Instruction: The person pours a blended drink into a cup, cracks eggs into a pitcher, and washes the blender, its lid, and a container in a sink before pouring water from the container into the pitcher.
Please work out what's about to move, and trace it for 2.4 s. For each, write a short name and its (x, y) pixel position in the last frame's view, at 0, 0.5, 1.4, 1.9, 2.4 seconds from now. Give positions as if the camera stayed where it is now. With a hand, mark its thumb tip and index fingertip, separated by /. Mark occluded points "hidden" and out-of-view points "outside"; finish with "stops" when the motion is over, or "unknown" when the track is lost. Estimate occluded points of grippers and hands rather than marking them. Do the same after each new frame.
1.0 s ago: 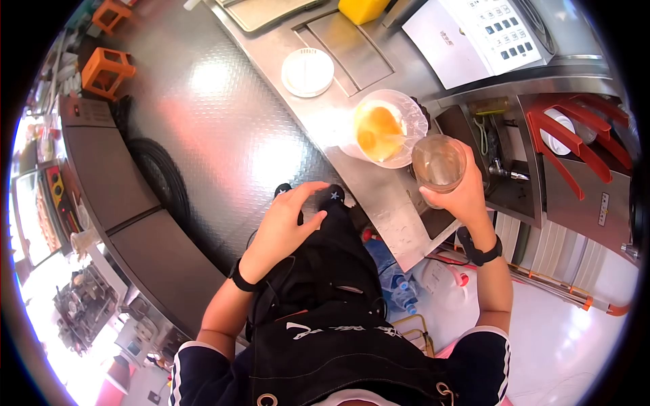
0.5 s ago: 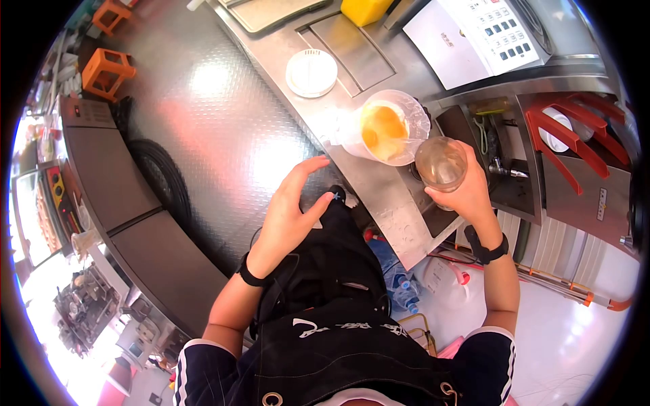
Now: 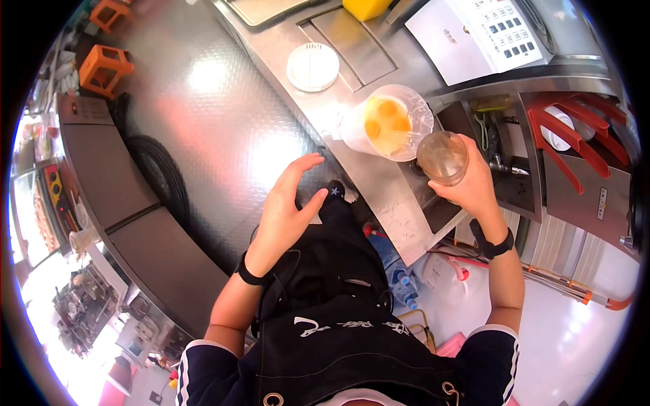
right hand: (436, 180)/(457, 133) (440, 178)/(459, 130) (443, 172)/(459, 125) (445, 169)/(458, 125) (447, 168)/(459, 124)

